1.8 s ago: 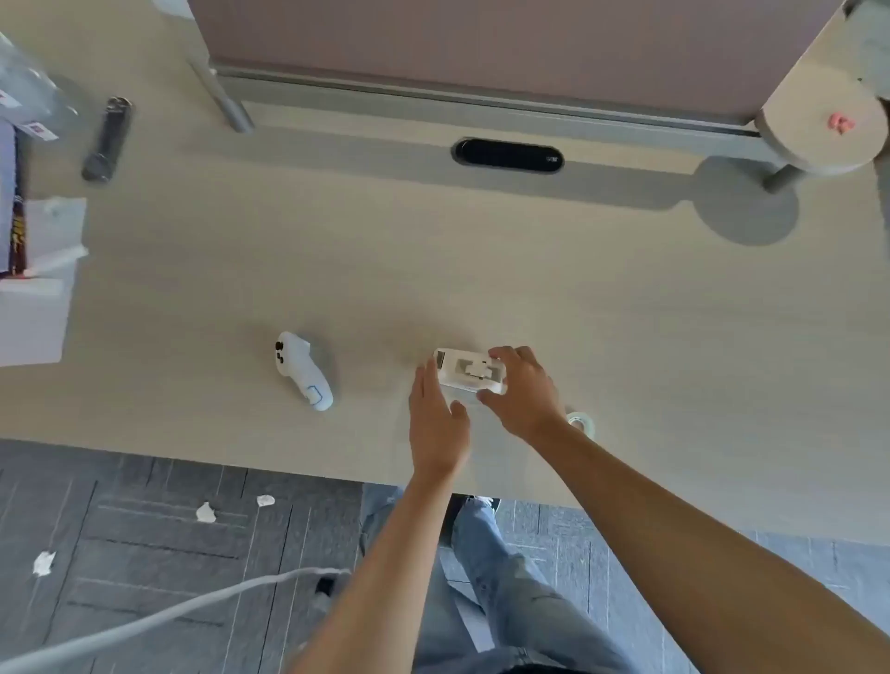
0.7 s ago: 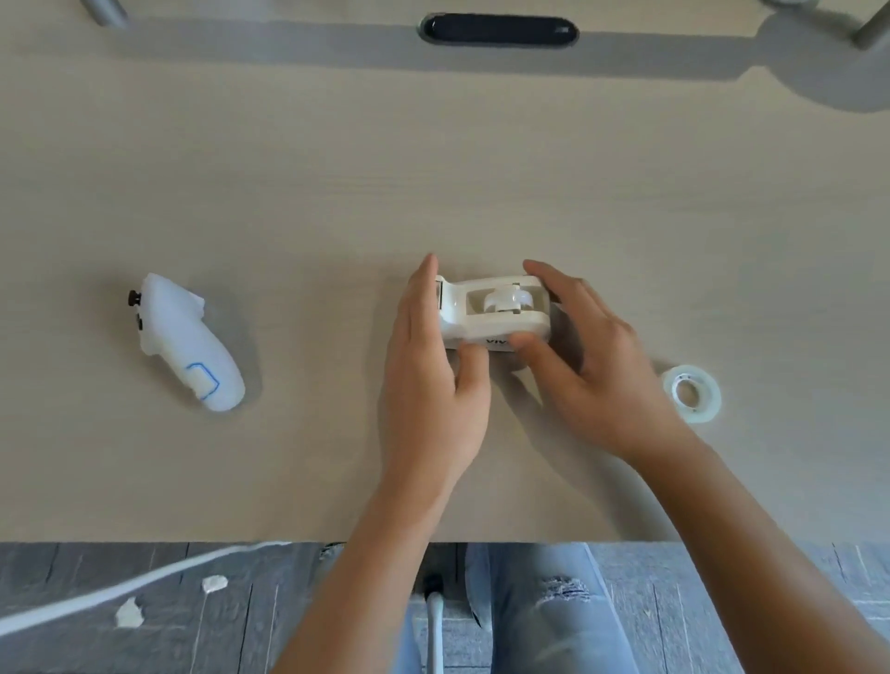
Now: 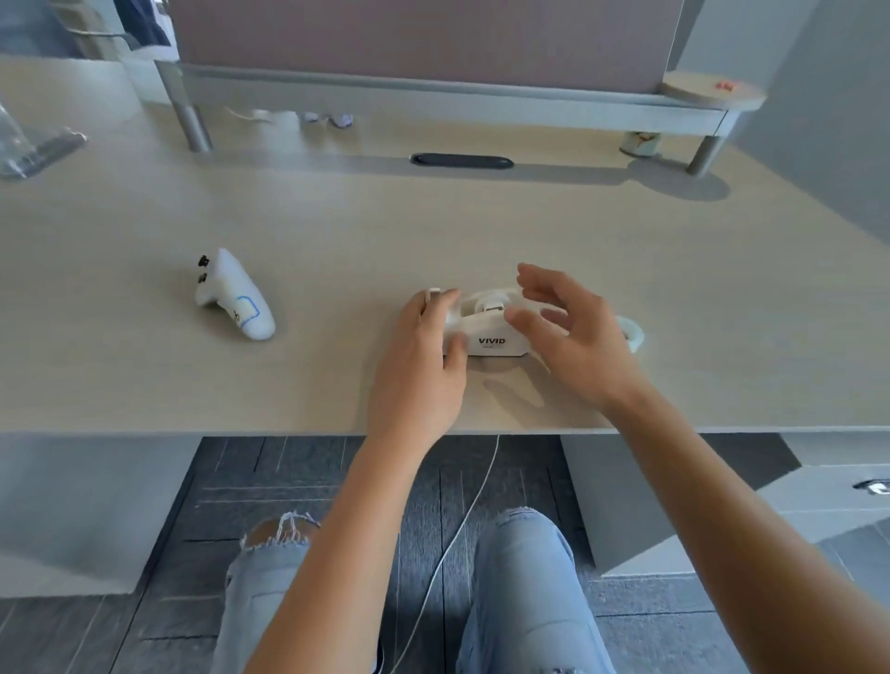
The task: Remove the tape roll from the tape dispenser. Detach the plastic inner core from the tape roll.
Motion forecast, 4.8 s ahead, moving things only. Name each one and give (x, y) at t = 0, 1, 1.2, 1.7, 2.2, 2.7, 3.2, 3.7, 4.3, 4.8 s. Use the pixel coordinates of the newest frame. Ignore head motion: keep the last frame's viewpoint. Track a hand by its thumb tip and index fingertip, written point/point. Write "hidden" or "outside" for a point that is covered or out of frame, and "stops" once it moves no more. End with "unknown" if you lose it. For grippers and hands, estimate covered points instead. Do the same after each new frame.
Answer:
thin, nearly empty tape roll: (491, 303) (498, 298) (504, 293) (560, 265) (609, 302) (626, 311) (617, 326) (614, 334) (630, 370) (701, 368)
small white plastic inner core: (491, 306) (499, 303) (503, 297) (559, 267) (599, 305) (616, 312) (613, 328) (607, 336) (674, 338) (735, 329)
left hand: (456, 333)/(460, 289) (460, 333)/(463, 293) (460, 335)/(463, 294) (524, 268)/(526, 258) (608, 301)/(608, 299) (632, 305)/(628, 309) (615, 320)/(622, 319) (613, 326)/(626, 331) (609, 357)/(613, 338) (681, 344)/(697, 350)
right hand: (511, 311)/(516, 272) (506, 289)/(505, 291) (511, 280)/(511, 285) (592, 256)/(578, 261) (646, 294)/(646, 283) (652, 314)/(654, 298) (640, 331)/(644, 315) (633, 342)/(637, 330) (697, 341)/(715, 344) (768, 326)/(775, 334)

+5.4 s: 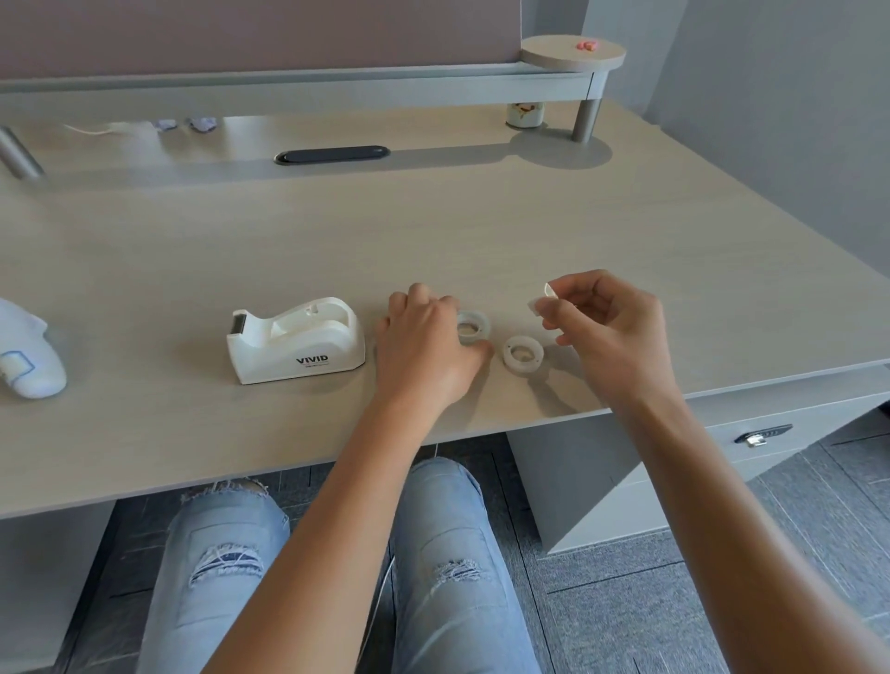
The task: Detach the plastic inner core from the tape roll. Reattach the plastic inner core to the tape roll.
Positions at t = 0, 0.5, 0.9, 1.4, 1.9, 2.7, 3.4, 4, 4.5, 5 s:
thicker clear tape roll: (470, 327) (451, 303) (437, 314) (436, 313) (438, 321) (427, 317) (404, 334) (397, 328) (402, 331) (402, 338)
small white plastic inner core: (544, 299) (527, 278) (509, 278) (463, 296) (465, 292) (442, 313) (417, 330) (404, 328) (403, 330) (403, 338)
left hand: (490, 343)/(459, 320) (476, 315)/(457, 276) (421, 307)/(436, 295) (428, 311)/(430, 301) (427, 339)/(438, 314) (416, 319)/(443, 312) (398, 334)/(420, 329) (385, 332)/(400, 322) (387, 340)/(394, 326) (394, 342)/(397, 331)
right hand: (543, 304)/(549, 300) (532, 285)/(526, 266) (514, 284)/(508, 263) (462, 313)/(456, 278) (477, 291)/(466, 287) (447, 324)/(448, 296) (426, 343)/(421, 314) (423, 321)/(412, 311) (419, 342)/(418, 314) (413, 340)/(414, 320)

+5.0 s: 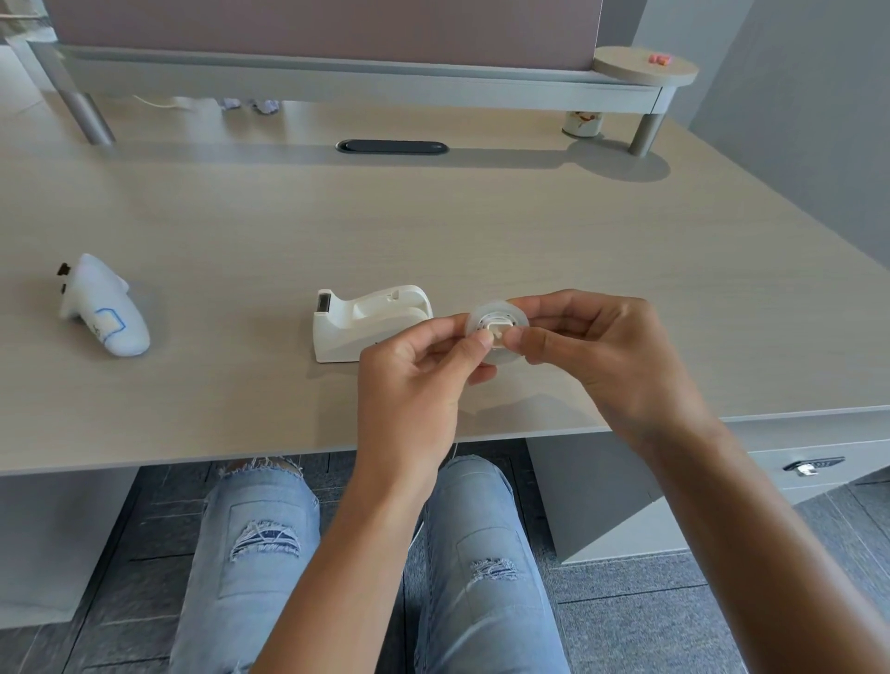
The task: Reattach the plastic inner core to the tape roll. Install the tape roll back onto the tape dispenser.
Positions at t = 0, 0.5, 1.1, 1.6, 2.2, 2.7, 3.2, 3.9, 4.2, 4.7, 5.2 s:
thicker clear tape roll: (496, 331) (494, 325) (495, 338) (486, 338) (468, 296) (421, 283) (409, 281) (400, 290) (401, 291) (392, 294) (390, 294)
small white plastic inner core: (496, 331) (494, 327) (496, 338) (486, 337) (469, 301) (423, 284) (408, 285) (399, 298) (400, 299) (394, 302) (393, 303)
left hand: (487, 334)/(491, 323) (479, 332)/(486, 324) (482, 343)/(486, 337) (468, 328)/(459, 332) (433, 312)/(432, 292) (362, 295)/(344, 267) (366, 318)/(345, 274) (373, 295)/(378, 286) (371, 294)/(377, 287) (365, 301)/(374, 289) (357, 305)/(364, 299)
right hand: (509, 334)/(508, 314) (512, 330)/(500, 314) (517, 338)/(505, 331) (505, 364)/(502, 320) (490, 308)/(480, 300) (428, 295)/(426, 257) (413, 292)/(413, 275) (413, 285)/(406, 274) (416, 286)/(409, 275) (411, 290)/(401, 283) (406, 283)/(394, 276)

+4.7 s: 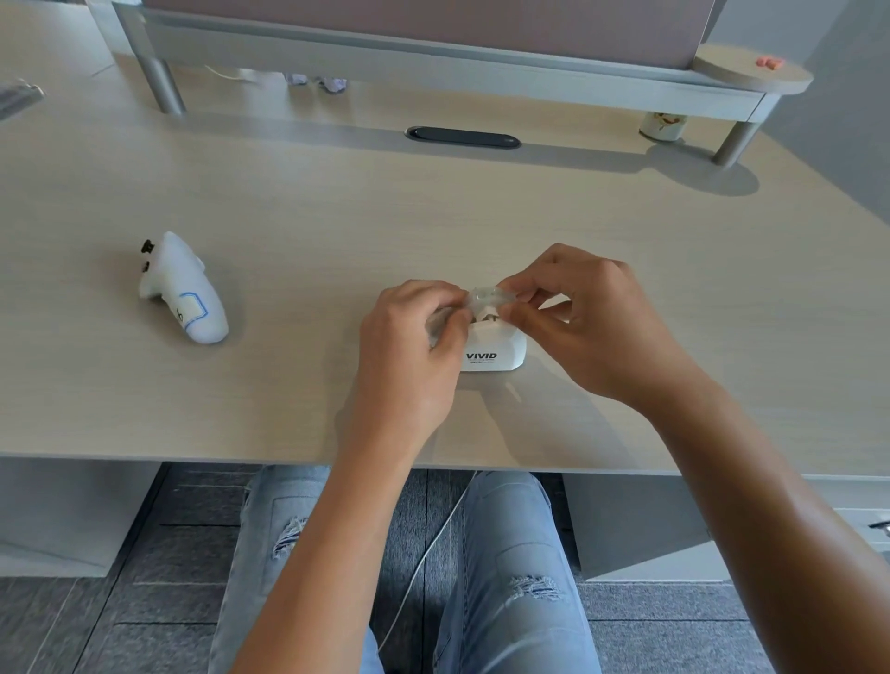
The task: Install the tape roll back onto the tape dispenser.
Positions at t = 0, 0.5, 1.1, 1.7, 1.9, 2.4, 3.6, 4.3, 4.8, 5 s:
left hand: (458, 310)/(467, 298) (448, 314)/(455, 308) (450, 337)/(413, 265) (451, 333)/(427, 271) (451, 333)/(425, 274) (445, 332)/(421, 272) (456, 285)/(446, 312) (435, 271)/(426, 300) (386, 274)/(397, 297) (377, 289)/(392, 311)
right hand: (509, 304)/(498, 295) (506, 297)/(491, 286) (499, 301)/(487, 292) (500, 288)/(485, 288) (501, 288)/(486, 288) (494, 297)/(485, 296) (498, 300)/(482, 294) (489, 302)/(474, 284) (477, 300)/(472, 287) (479, 298)/(469, 289)

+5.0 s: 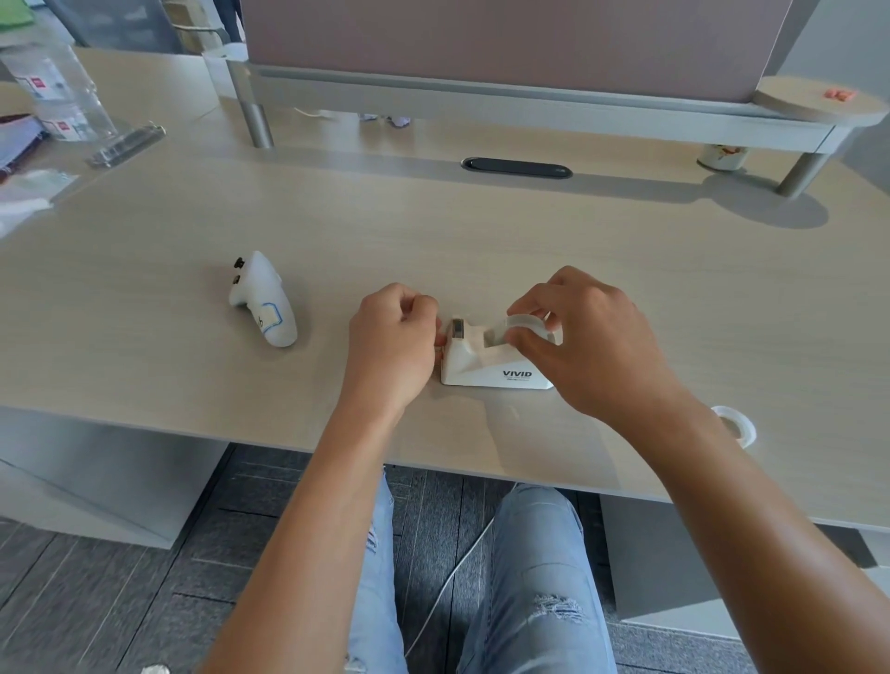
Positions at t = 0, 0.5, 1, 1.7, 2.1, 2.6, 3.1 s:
left hand: (425, 308)/(438, 328) (385, 308)/(399, 316) (380, 329)/(383, 354) (357, 338)/(371, 317) (444, 361)/(453, 324) (462, 367)/(458, 341) (476, 362)/(452, 299)
right hand: (517, 321)/(509, 312) (513, 320)/(509, 310) (513, 320)/(504, 310) (515, 320)/(505, 312) (515, 320)/(505, 310) (511, 333)/(521, 298) (523, 364)/(539, 313)

